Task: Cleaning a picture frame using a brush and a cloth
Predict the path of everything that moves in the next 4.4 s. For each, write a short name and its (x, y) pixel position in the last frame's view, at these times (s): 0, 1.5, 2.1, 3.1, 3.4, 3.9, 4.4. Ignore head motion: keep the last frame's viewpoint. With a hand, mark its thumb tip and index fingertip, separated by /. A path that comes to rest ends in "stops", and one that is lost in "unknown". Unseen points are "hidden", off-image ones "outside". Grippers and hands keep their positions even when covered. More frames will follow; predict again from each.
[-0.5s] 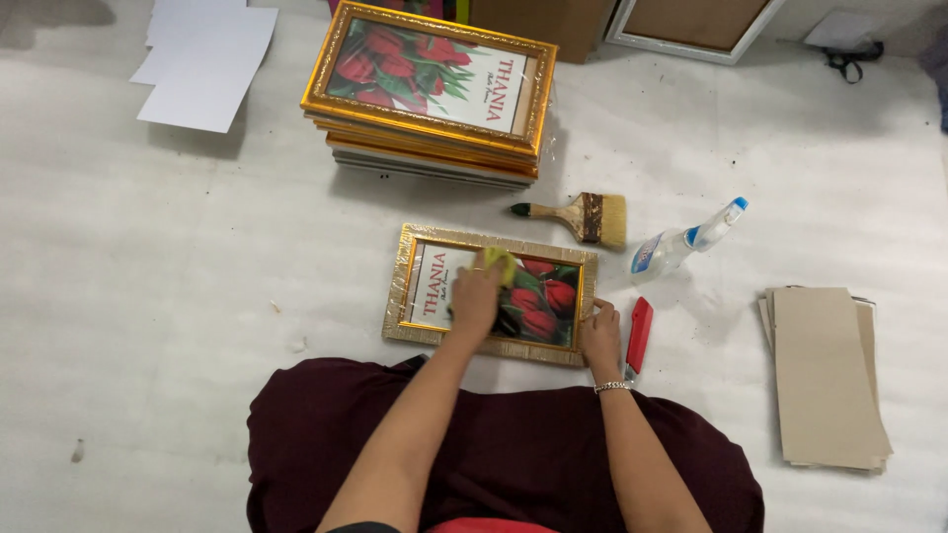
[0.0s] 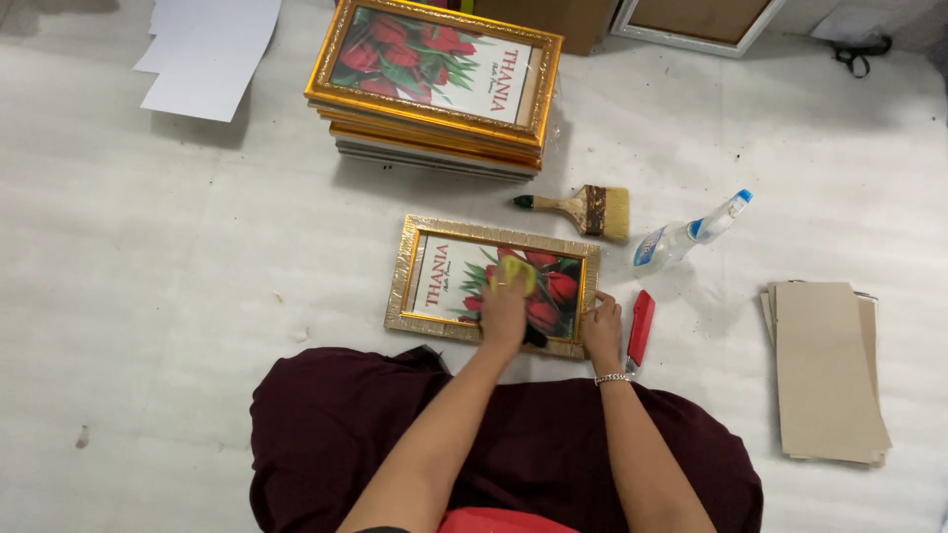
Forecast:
beige-gold picture frame with tulip print: (493, 287) (490, 280) (491, 287) (487, 285) (489, 289) (497, 281) (486, 344)
yellow cloth with black trim: (515, 281) (557, 313) (563, 269) (655, 307) stops
left hand: (519, 273)/(503, 263) (546, 317)/(541, 266) (404, 306)/(393, 286) (401, 303)/(388, 282) (396, 287)/(395, 279) (390, 281)/(391, 267) (373, 294)/(377, 299)
right hand: (594, 313)/(597, 295) (553, 309)/(578, 305) (563, 286)/(578, 259) (572, 319)/(596, 299) (594, 315)/(596, 304) (607, 309)/(619, 292) (619, 335)/(615, 341)

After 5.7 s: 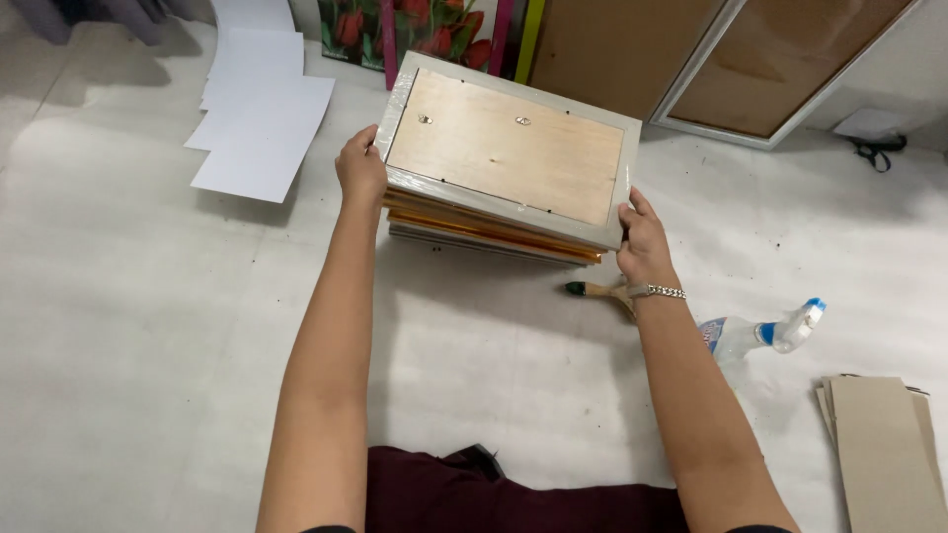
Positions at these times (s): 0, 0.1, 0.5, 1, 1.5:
beige-gold picture frame with tulip print: (507, 148) (506, 145) (506, 144) (486, 189) (486, 189)
left hand: (375, 149)/(378, 130) (379, 145)/(383, 128) (384, 150)/(369, 130) (483, 402)/(473, 385) outside
right hand: (627, 203)/(634, 186) (621, 201)/(629, 184) (618, 194)/(628, 184) (596, 424)/(603, 412) outside

